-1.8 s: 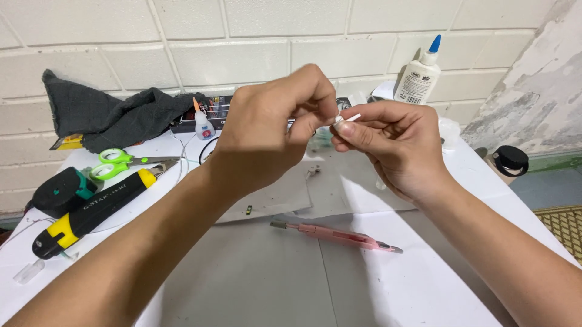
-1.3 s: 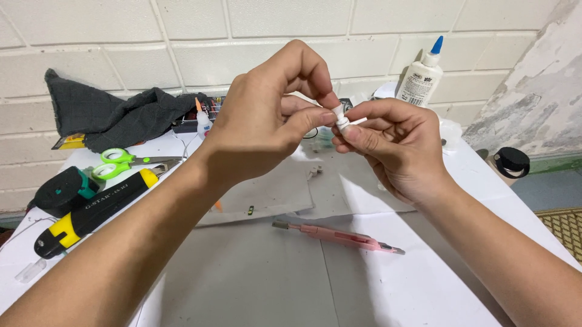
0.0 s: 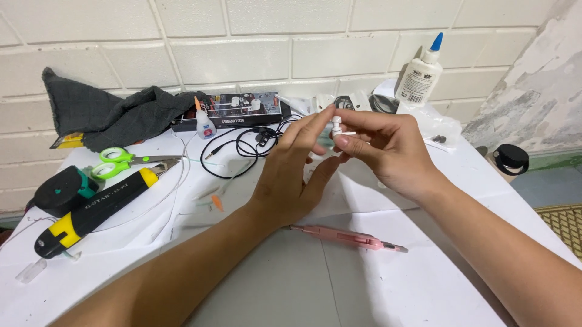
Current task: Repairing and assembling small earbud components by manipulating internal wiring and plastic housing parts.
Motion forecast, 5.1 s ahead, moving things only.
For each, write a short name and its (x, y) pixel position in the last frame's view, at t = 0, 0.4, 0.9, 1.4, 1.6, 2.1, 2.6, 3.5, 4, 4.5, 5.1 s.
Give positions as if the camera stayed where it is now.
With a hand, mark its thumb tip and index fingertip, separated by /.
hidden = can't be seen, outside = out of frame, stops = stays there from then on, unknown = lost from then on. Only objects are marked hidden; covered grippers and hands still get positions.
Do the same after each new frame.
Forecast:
white earbud housing with stem: (337, 128) (338, 125) (339, 126) (333, 140) (326, 142) (325, 144) (328, 136) (328, 142) stops
left hand: (338, 158)/(330, 111) (339, 164)/(331, 116) (337, 163)/(334, 125) (337, 160)/(337, 124) (336, 160)/(334, 124) (336, 161)/(332, 124) (339, 159)/(324, 117) (338, 159)/(328, 129) (336, 158)/(326, 135) (336, 160)/(326, 137) (321, 146)/(328, 133)
right hand: (337, 140)/(330, 114) (341, 134)/(337, 115) (339, 135)/(337, 109) (328, 140)/(326, 127) (325, 144)/(324, 132) (326, 146)/(324, 134) (328, 145)/(330, 125) (324, 146)/(324, 126) (328, 146)/(328, 134) (330, 142)/(329, 130) (334, 148)/(337, 120)

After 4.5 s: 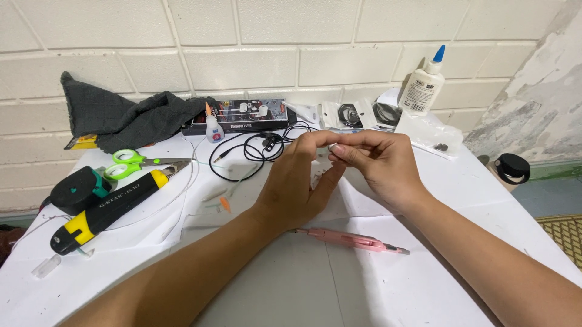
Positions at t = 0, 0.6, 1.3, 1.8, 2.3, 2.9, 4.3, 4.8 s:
left hand: (341, 165)/(332, 144) (326, 152)/(333, 140) (329, 153)/(338, 146) (323, 147)/(328, 145) (328, 151)/(330, 143) (336, 158)/(329, 150) (335, 161)/(335, 146) (330, 158)/(331, 150)
right hand: (335, 148)/(334, 137) (339, 155)/(342, 127) (336, 151)/(333, 136) (337, 150)/(338, 134) (345, 148)/(346, 138) (345, 150)/(344, 139) stops

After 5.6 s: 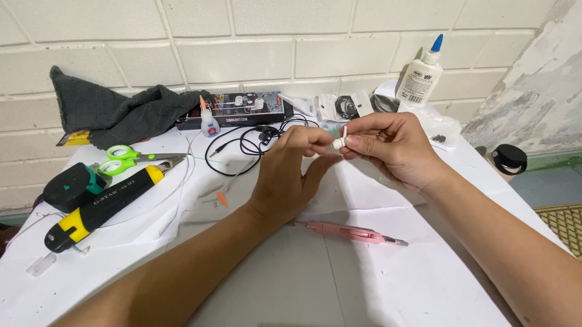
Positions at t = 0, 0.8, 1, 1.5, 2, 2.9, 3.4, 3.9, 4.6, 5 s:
white earbud housing with stem: (339, 143) (340, 143) (337, 145) (343, 147) (341, 149) (345, 145) (352, 147) (428, 183) (374, 149) (359, 142)
left hand: (337, 154)/(329, 144) (332, 150)/(328, 140) (336, 154)/(332, 138) (330, 149)/(334, 145) (335, 155)/(337, 144) (334, 148)/(326, 132) (344, 151)/(323, 122) (409, 185)/(397, 137) (366, 155)/(367, 136) (355, 144)/(352, 128)
right hand: (350, 141)/(345, 131) (352, 141)/(347, 127) (347, 144)/(344, 128) (360, 142)/(348, 125) (347, 163)/(341, 138) (388, 117)/(360, 105) (392, 126)/(368, 114) (394, 126)/(367, 124) (394, 147)/(368, 130) (375, 153)/(365, 132)

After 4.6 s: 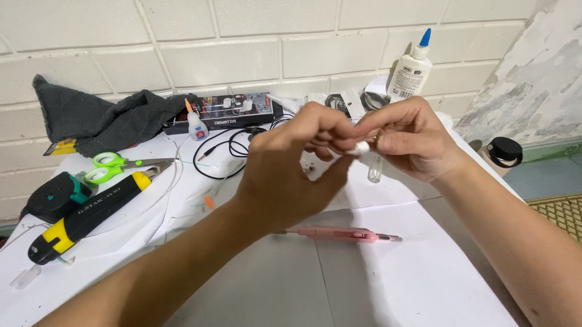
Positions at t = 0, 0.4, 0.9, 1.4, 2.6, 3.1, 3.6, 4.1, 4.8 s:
white earbud housing with stem: (361, 149) (347, 141) (339, 141) (333, 140) hidden (332, 189) stops
white earphone cable: (169, 190) (169, 190) (169, 190) (169, 190) (169, 190) (169, 190) (169, 190) (174, 196) (130, 205)
left hand: (350, 155)/(349, 137) (339, 145)/(334, 128) (331, 144)/(329, 125) (330, 153)/(330, 129) (324, 189)/(324, 181) (212, 125)/(210, 118) (155, 184)/(168, 184) (171, 194)/(159, 200) (98, 216)/(95, 212)
right hand: (380, 146)/(355, 129) (363, 152)/(352, 131) (351, 149)/(345, 132) (344, 144)/(334, 132) (404, 109)/(401, 106) (385, 119)/(382, 114) (365, 140)/(359, 139) (318, 211)/(301, 180) (345, 173)/(337, 154)

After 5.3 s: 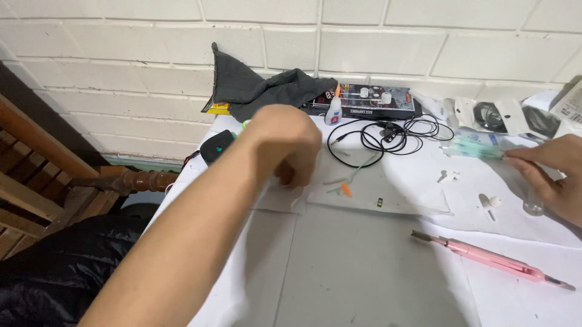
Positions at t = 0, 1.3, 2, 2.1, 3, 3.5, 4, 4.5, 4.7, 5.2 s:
white earphone cable: (291, 186) (433, 160) (506, 165) (521, 165) (409, 96) (374, 125) (395, 184) (408, 181) (434, 164) (489, 163)
left hand: (290, 184)/(286, 185) (432, 153)/(421, 163) (565, 172)/(558, 175) (571, 175)/(562, 174) (303, 72)/(273, 105) (206, 92)/(154, 107) (318, 180)/(289, 159) (394, 152)/(367, 155) (413, 173)/(389, 168) (443, 150)/(453, 155)
right hand: (510, 163)/(505, 152) outside (552, 174)/(510, 175) (579, 163)/(548, 189) outside outside outside outside/(536, 142) (560, 181)/(554, 114) (523, 168)/(536, 133)

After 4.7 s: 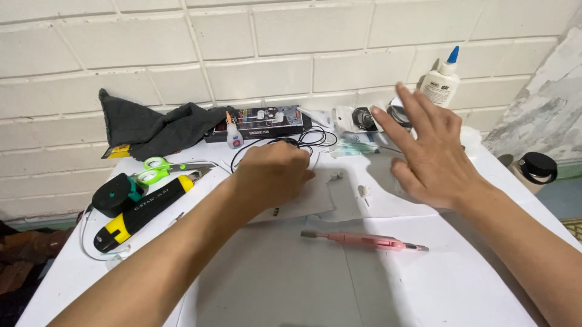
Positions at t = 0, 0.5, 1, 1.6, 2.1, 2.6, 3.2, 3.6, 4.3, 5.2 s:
white earphone cable: (317, 163) (349, 155) (357, 151) (353, 164) (313, 175) (313, 175) (328, 163) (314, 153) (296, 178) (288, 178)
left hand: (307, 174)/(286, 174) (321, 151)/(331, 153) (341, 150)/(340, 156) (328, 182)/(329, 175) (343, 310)/(326, 318) (513, 326)/(423, 317) (300, 157)/(305, 165) (346, 196)/(354, 198) (342, 284)/(363, 260) (322, 132)/(325, 124)
right hand: (399, 159)/(375, 110) (370, 154)/(365, 127) (363, 152)/(359, 148) (375, 163)/(371, 158) (377, 144)/(368, 128) (402, 165)/(397, 151) (451, 209)/(461, 210) (429, 182)/(440, 189) (379, 141)/(374, 141) (328, 154)/(328, 137)

